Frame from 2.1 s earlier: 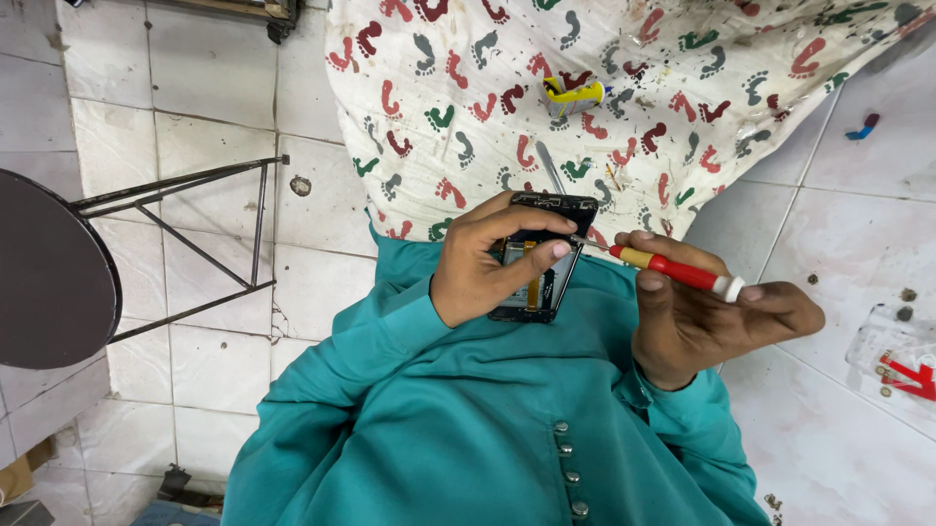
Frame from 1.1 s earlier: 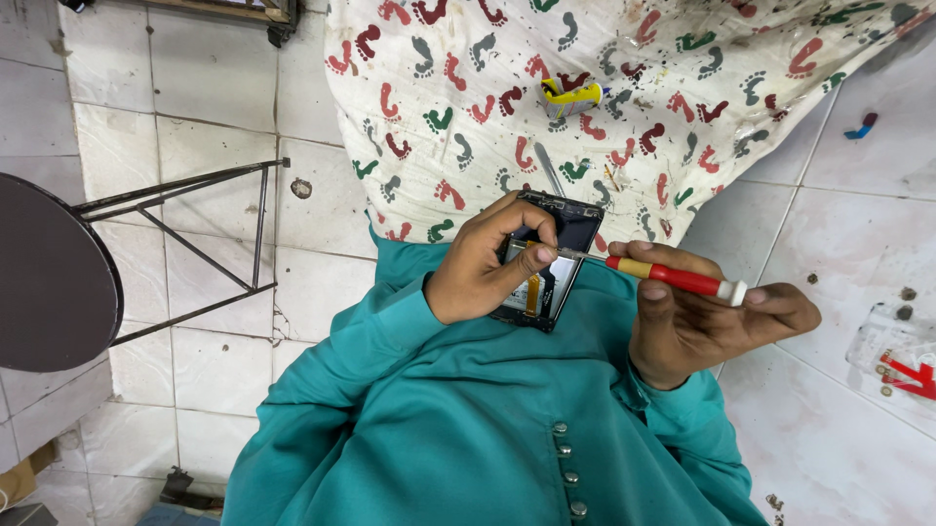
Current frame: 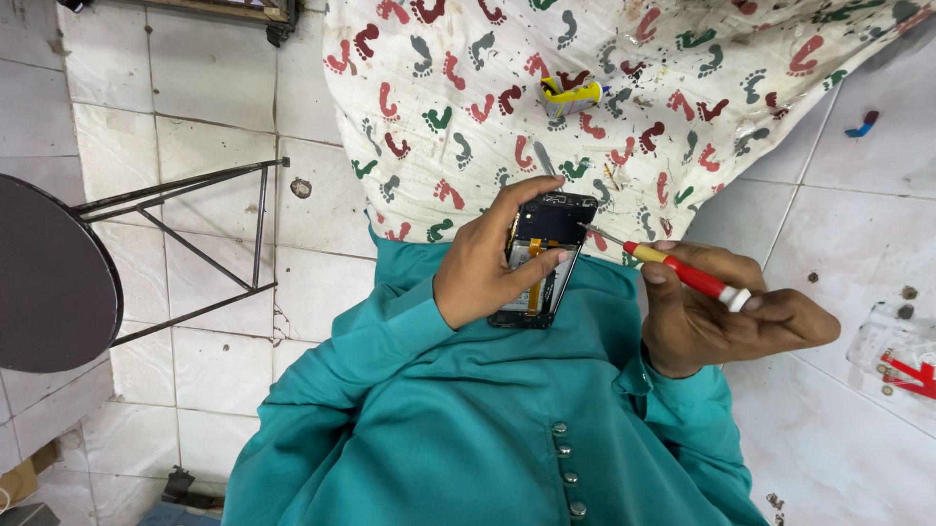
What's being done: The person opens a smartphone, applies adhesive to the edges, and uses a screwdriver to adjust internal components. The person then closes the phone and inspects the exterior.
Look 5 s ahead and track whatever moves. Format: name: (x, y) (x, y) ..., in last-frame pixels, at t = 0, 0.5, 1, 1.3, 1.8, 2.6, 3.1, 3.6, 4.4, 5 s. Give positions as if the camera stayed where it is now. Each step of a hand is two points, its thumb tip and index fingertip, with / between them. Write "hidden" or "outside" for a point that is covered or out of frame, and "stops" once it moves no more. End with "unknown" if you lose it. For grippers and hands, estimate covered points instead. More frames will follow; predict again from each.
red and yellow screwdriver: (674, 267) (657, 244) (641, 246) (640, 248) (634, 257) (618, 239) (626, 236) (655, 237) (633, 247) (641, 251)
left hand: (564, 258)/(556, 187) (560, 256)/(547, 186) (556, 257)/(545, 193) (552, 252)/(541, 194) (541, 249)/(535, 202) (534, 243)/(527, 197) (535, 244)/(530, 200) (550, 247)/(551, 206) (559, 255)/(553, 241) (542, 240)/(539, 238)
right hand: (654, 255)/(752, 283) (631, 236)/(714, 248) (616, 245)/(698, 269) (612, 241)/(700, 270) (615, 246)/(698, 281) (601, 237)/(674, 253) (600, 236)/(673, 251) (639, 224)/(716, 217) (609, 242)/(647, 233) (635, 255)/(642, 242)

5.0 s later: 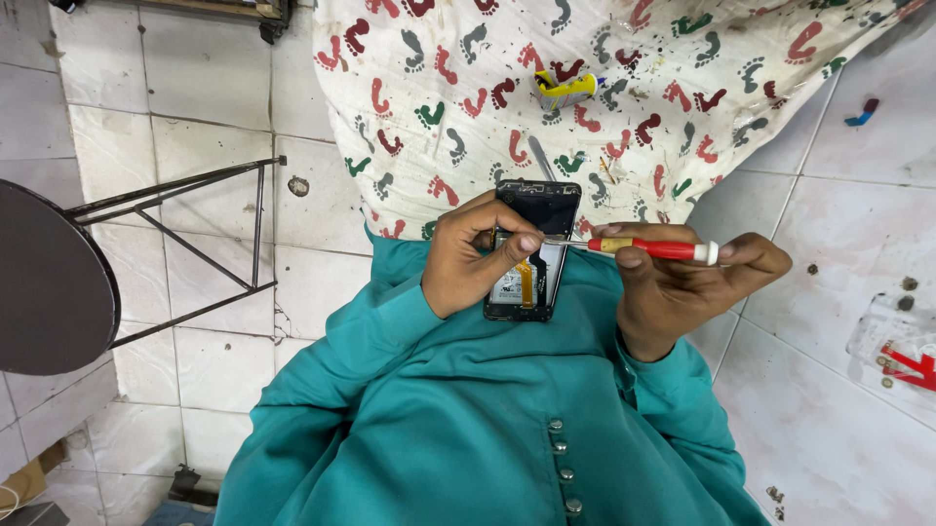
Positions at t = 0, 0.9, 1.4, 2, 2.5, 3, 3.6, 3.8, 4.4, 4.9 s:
black smartphone: (529, 251) (528, 252) (526, 253) (528, 251) (525, 253) (523, 251) (529, 253) (538, 249) (516, 227) (530, 241)
red and yellow screwdriver: (633, 248) (607, 237) (575, 251) (575, 258) (577, 254) (575, 261) (583, 247) (645, 210) (556, 162) (556, 162)
left hand: (534, 239)/(530, 238) (492, 201)/(530, 165) (522, 236)/(535, 165) (526, 233)/(517, 156) (524, 233)/(518, 169) (524, 231)/(517, 169) (527, 235)/(527, 172) (516, 210)/(547, 167) (498, 184)/(527, 132) (539, 222)/(544, 161)
right hand: (627, 253)/(635, 239) (580, 236)/(649, 239) (545, 257)/(595, 253) (556, 264)/(623, 270) (551, 257)/(628, 268) (541, 256)/(592, 259) (558, 251)/(611, 258) (631, 191)/(703, 181) (569, 200)/(569, 183) (554, 237)/(561, 224)

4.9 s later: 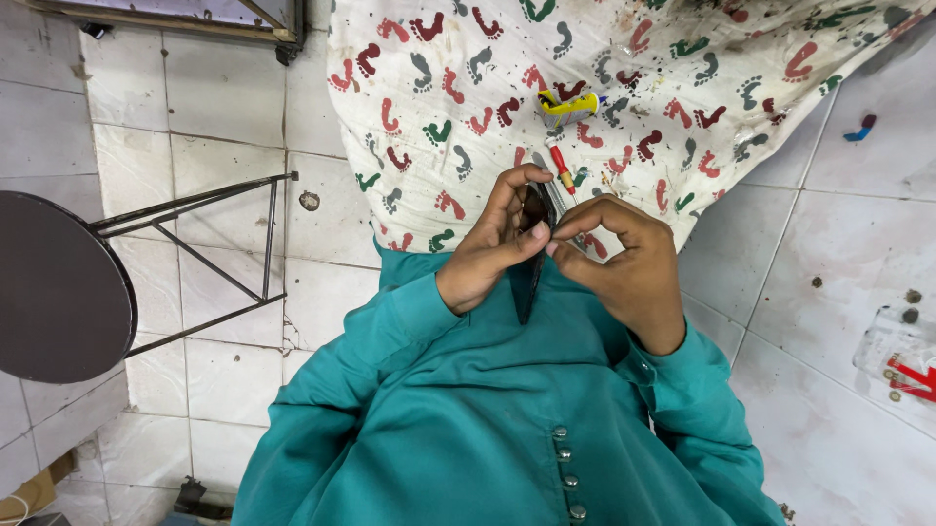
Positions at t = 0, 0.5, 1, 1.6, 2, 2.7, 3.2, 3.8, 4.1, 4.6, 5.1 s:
left hand: (543, 232)/(547, 175) (546, 227)/(531, 179) (538, 224)/(518, 181) (542, 226)/(518, 180) (544, 224)/(520, 178) (549, 221)/(518, 186) (550, 224)/(521, 185) (544, 211)/(523, 185) (544, 210)/(525, 186) (548, 218)/(528, 186) (556, 245)/(535, 209)
right hand: (557, 247)/(564, 235) (551, 236)/(552, 222) (540, 257)/(540, 244) (544, 255)/(544, 245) (547, 255)/(547, 245) (558, 248)/(555, 238) (560, 249)/(559, 238) (570, 241)/(568, 231) (570, 241)/(566, 233) (574, 244)/(572, 238) (578, 259)/(576, 248)

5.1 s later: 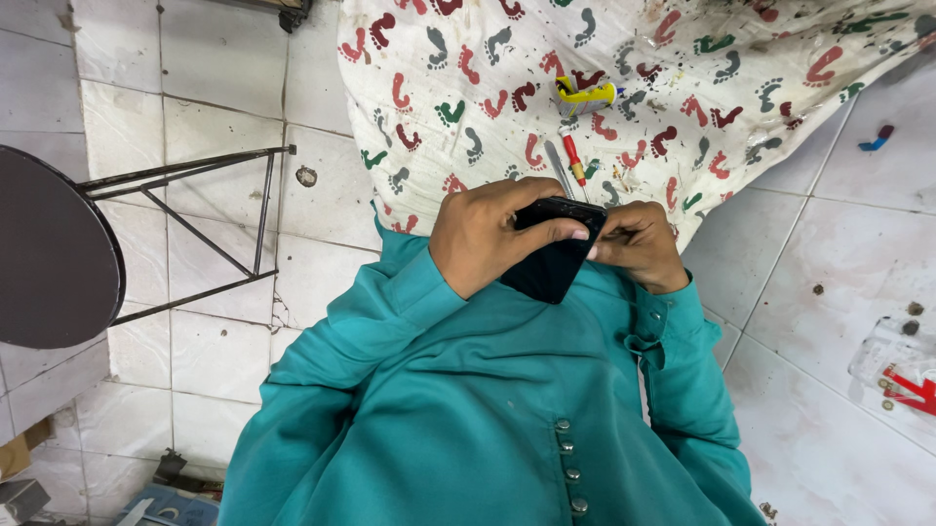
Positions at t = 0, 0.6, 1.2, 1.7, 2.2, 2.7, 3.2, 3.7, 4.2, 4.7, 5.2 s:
black smartphone: (553, 250) (548, 243) (541, 236) (548, 252) (538, 237) (536, 238) (534, 239) stops
left hand: (580, 234)/(559, 196) (575, 219)/(553, 182) (565, 200)/(547, 174) (572, 236)/(556, 194) (561, 201)/(544, 170) (551, 204)/(544, 174) (550, 204)/(541, 171) unknown
right hand: (590, 250)/(589, 239) (587, 242)/(586, 235) (579, 233)/(575, 224) (586, 258)/(585, 248) (577, 237)/(572, 227) (573, 244)/(567, 237) (574, 243)/(566, 236) (574, 243)/(566, 236) (574, 242)/(566, 235) (571, 241)/(562, 233) (567, 226)/(559, 222)

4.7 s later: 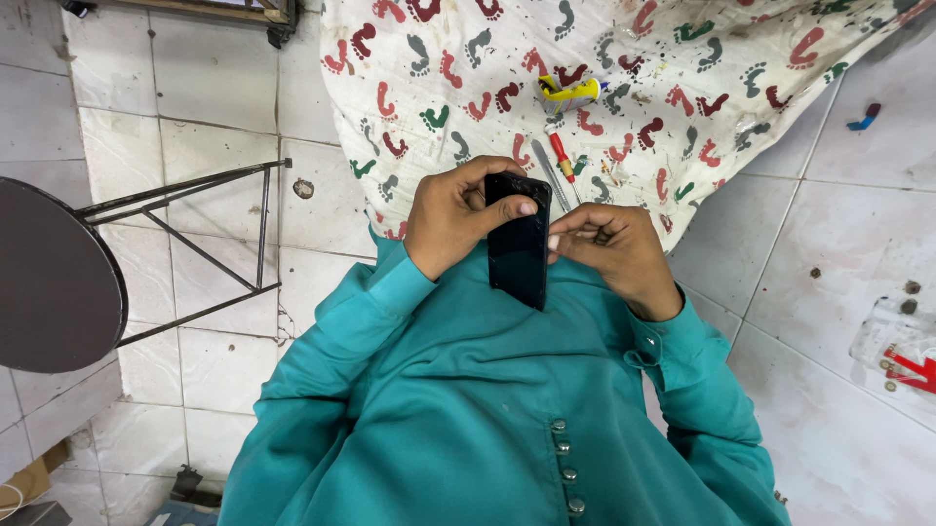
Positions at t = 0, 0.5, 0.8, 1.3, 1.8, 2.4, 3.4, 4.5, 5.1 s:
black smartphone: (518, 241) (516, 237) (515, 234) (516, 240) (494, 209) (473, 190) (494, 200) (481, 200) (501, 212)
dark blue phone back cover: hidden hidden hidden hidden hidden outside (529, 143) (481, 198) (499, 210)
left hand: (529, 206)/(517, 175) (531, 191)/(517, 173) (529, 189)/(514, 174) (529, 201)/(516, 175) (478, 143)/(550, 162) (440, 112)/(525, 109) (368, 137)/(475, 67) (455, 176)/(475, 110) (503, 207)/(481, 154)
right hand: (559, 241)/(549, 234) (555, 227)/(546, 223) (553, 224)/(544, 220) (557, 238)/(547, 230) (518, 256)/(506, 197) outside (611, 207)/(631, 190) (558, 245)/(674, 225) (528, 235)/(527, 199)

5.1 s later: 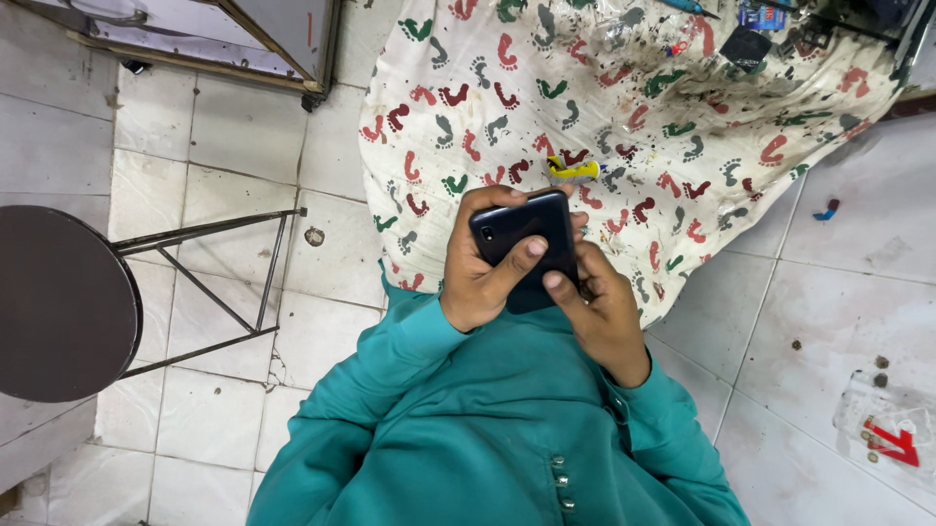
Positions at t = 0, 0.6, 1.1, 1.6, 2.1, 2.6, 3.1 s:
black smartphone: (528, 253) (562, 277) (547, 258) (546, 271) (534, 262) (531, 267) (543, 263)
dark blue phone back cover: (526, 251) (561, 281) (546, 259) (544, 273) (531, 264) (529, 277) (543, 266)
left hand: (537, 245)/(520, 203) (528, 276)/(517, 253) (475, 210)/(482, 200) (525, 261)/(536, 249) (528, 262)/(514, 237) (471, 254)/(465, 226) (494, 242)/(477, 225)
right hand: (547, 276)/(546, 246) (581, 302)/(611, 279) (591, 301)/(617, 277) (558, 300)/(585, 280) (547, 290)/(568, 265) (559, 318)/(579, 289) (584, 293)/(587, 273)

